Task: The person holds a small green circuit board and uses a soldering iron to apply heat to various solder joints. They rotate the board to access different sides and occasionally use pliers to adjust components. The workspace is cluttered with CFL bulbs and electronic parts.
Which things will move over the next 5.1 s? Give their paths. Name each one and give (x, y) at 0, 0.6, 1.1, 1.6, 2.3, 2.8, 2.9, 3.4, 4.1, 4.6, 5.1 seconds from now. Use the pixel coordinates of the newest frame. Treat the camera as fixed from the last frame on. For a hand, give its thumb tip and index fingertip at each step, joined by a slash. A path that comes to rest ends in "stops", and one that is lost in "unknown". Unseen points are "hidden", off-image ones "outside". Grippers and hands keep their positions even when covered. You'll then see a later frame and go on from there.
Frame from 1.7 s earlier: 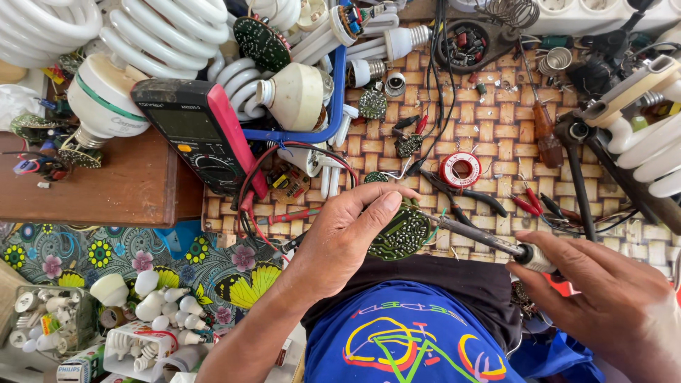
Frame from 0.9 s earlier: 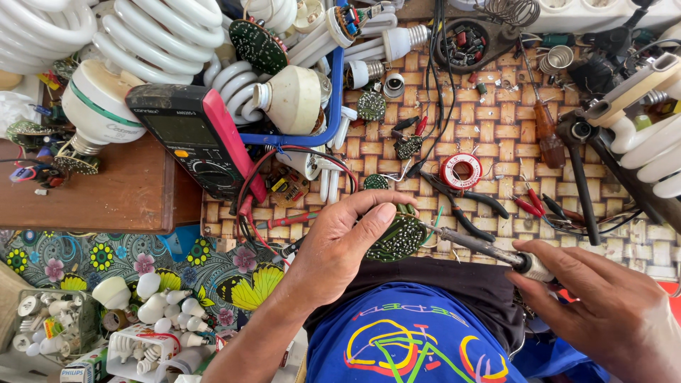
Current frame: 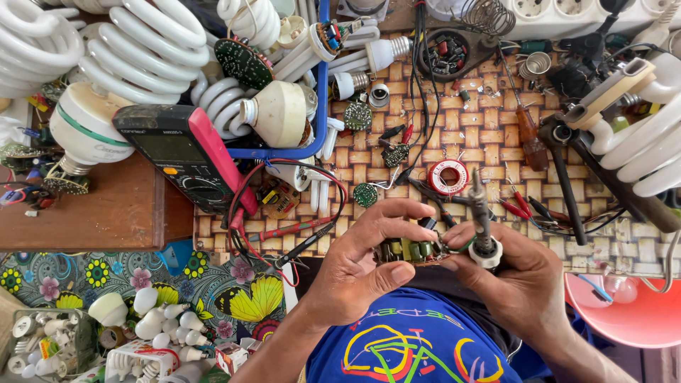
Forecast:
round green circuit board: (411, 252) (424, 256) (427, 257) (428, 257) (420, 248) (424, 240) (426, 240) (420, 230) (410, 214) (418, 215) (423, 218)
soldering iron with white collar: (485, 245) (485, 228) (484, 225) (484, 221) (482, 218) (483, 216) (485, 214) (485, 218) (502, 227) (480, 227) (490, 228)
left hand: (407, 264)/(426, 237) (402, 251)/(427, 216) (400, 253)/(424, 220) (403, 254)/(425, 222) (394, 248)/(412, 214) (395, 244)/(408, 209) (397, 243)/(409, 210) (394, 242)/(393, 208) (406, 244)/(394, 189) (423, 256)/(394, 185) (428, 261)/(395, 192)
right hand: (445, 263)/(453, 246) (454, 250)/(459, 243) (456, 245)/(461, 239) (458, 242)/(461, 236) (461, 237)/(456, 231) (458, 237)/(456, 229) (461, 234)/(457, 226) (464, 237)/(455, 220) (458, 237)/(464, 229) (442, 248)/(451, 243) (449, 253)/(455, 257)

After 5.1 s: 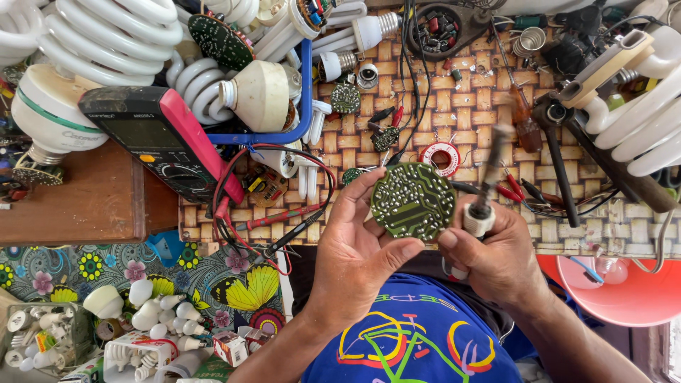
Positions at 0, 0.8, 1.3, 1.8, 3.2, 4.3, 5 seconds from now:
round green circuit board: (412, 202) (410, 201) (410, 201) (410, 206) (415, 218) (403, 216) (419, 239)
soldering iron with white collar: (481, 211) (484, 212) (483, 208) (474, 223) (471, 227) (463, 217) (462, 223)
small orange capacitor: hidden hidden hidden hidden (411, 226) hidden (411, 244)
left hand: (416, 245)/(382, 175) (397, 225)/(387, 192) (396, 223)/(391, 194) (391, 236)/(407, 178) (396, 230)/(415, 190) (417, 241)/(402, 177) (398, 239)/(430, 216)
right hand: (439, 237)/(445, 241) (435, 234)/(444, 217) (439, 225)/(443, 212) (430, 236)/(436, 220) (438, 228)/(442, 223) (437, 229)/(441, 235) (434, 232)/(438, 238)

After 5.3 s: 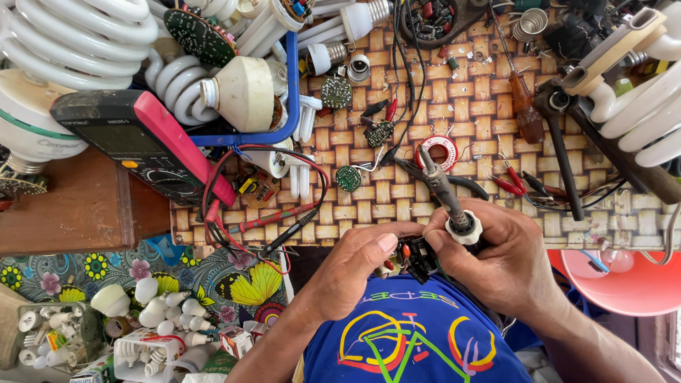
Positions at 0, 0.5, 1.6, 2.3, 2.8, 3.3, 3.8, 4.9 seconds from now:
round green circuit board: (410, 255) (405, 261) (399, 219) (402, 209) (411, 207) (411, 210) (414, 215) (378, 196)
soldering iron with white collar: (461, 221) (465, 223) (484, 218) (482, 225) (502, 209) (499, 209) (487, 195) (470, 236)
small orange capacitor: (405, 251) (406, 253) (391, 219) (402, 220) (410, 218) (406, 218) hidden hidden
left hand: (394, 241)/(430, 232) (391, 232)/(428, 237) (373, 224)/(405, 185) (380, 235)/(363, 205) (390, 241)/(382, 193) (403, 247)/(403, 207) (383, 214)/(400, 204) (341, 202)/(361, 186)
right hand: (431, 230)/(435, 240) (434, 239)/(438, 245) (448, 229)/(447, 224) (429, 239)/(438, 203) (446, 225)/(450, 193) (446, 219)/(447, 193) (443, 204)/(444, 182) (466, 248)/(468, 215)

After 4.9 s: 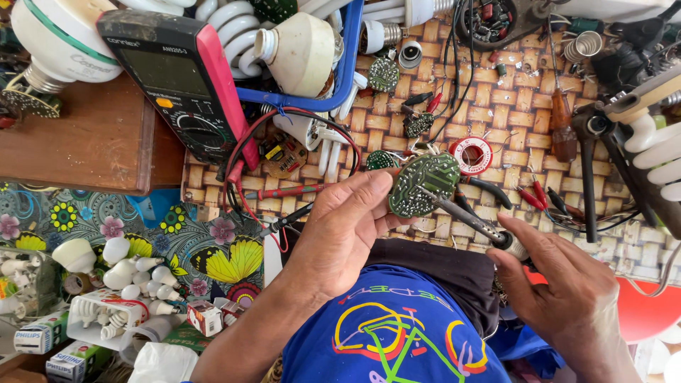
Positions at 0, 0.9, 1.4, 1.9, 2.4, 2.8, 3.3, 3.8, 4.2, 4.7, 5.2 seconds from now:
round green circuit board: (424, 184) (416, 198) (415, 197) (416, 202) (418, 200) (422, 191) (422, 195) (425, 201) stops
left hand: (387, 183)/(405, 172) (386, 190)/(396, 186) (389, 191)/(395, 190) (392, 196)/(398, 193) (394, 195)/(395, 191) (390, 177)/(403, 174) (394, 187)/(409, 180) (395, 190)/(400, 189) (395, 195)/(402, 194) (396, 185)/(406, 191) (397, 188)/(401, 195)

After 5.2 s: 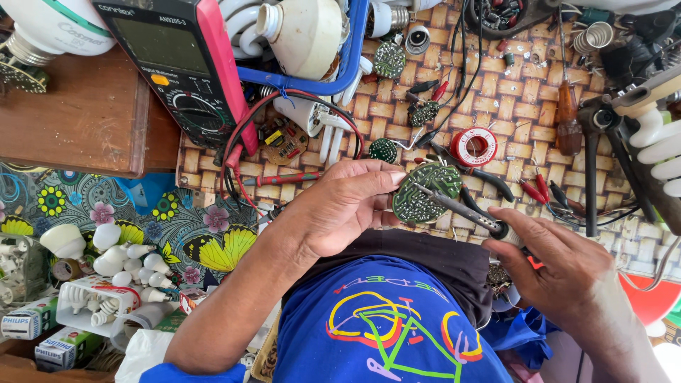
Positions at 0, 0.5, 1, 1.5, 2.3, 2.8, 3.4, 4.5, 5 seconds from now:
soldering iron with white collar: (499, 230) (501, 230) (498, 232) (498, 231) (497, 231) (496, 237) (495, 236) (491, 230) (481, 234)
left hand: (402, 176)/(406, 183) (400, 179)/(403, 181) (401, 181)/(406, 184) (401, 181)/(404, 187) (400, 178)/(409, 185) (401, 185)/(413, 187) (402, 183)/(398, 184) (398, 173)/(390, 176) (394, 174)/(389, 174)
right hand: (490, 242)/(496, 212) (492, 242)/(496, 214) (494, 247)/(495, 215) (494, 248)/(496, 214) (496, 251)/(495, 214) (493, 258)/(491, 220) (491, 253)/(490, 221) (486, 247)/(489, 213) (475, 252)/(480, 218)

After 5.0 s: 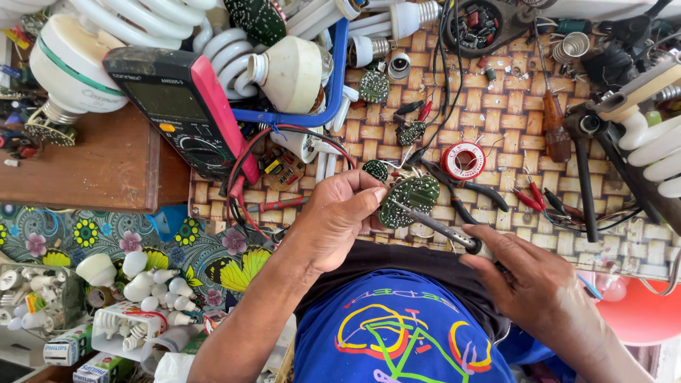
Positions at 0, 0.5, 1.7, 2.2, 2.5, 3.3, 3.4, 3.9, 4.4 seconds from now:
round green circuit board: (409, 201) (407, 195) (423, 185) (423, 181) (433, 176) (440, 168) stops
soldering iron with white collar: (473, 246) (472, 241) (459, 183) (458, 182) (478, 181) (507, 210) (496, 212) (514, 208) (506, 207)
small orange capacitor: hidden hidden (406, 184) (401, 187) (412, 192) (447, 211) (451, 219) (465, 220) (468, 213)
left hand: (382, 193)/(380, 193) (385, 187)/(379, 189) (404, 190)/(400, 192) (398, 198)/(397, 188) (407, 200)/(410, 191) (443, 215)/(438, 200) (450, 220)/(443, 201) (462, 214)/(458, 196) (478, 219)/(473, 202)
right hand: (469, 264)/(471, 230) (469, 259)/(472, 227) (415, 215)/(450, 157) (422, 215)/(445, 156) (446, 204)/(465, 159) (474, 214)/(473, 200) (461, 225)/(459, 213) (479, 221)/(474, 223) (473, 222)/(472, 223)

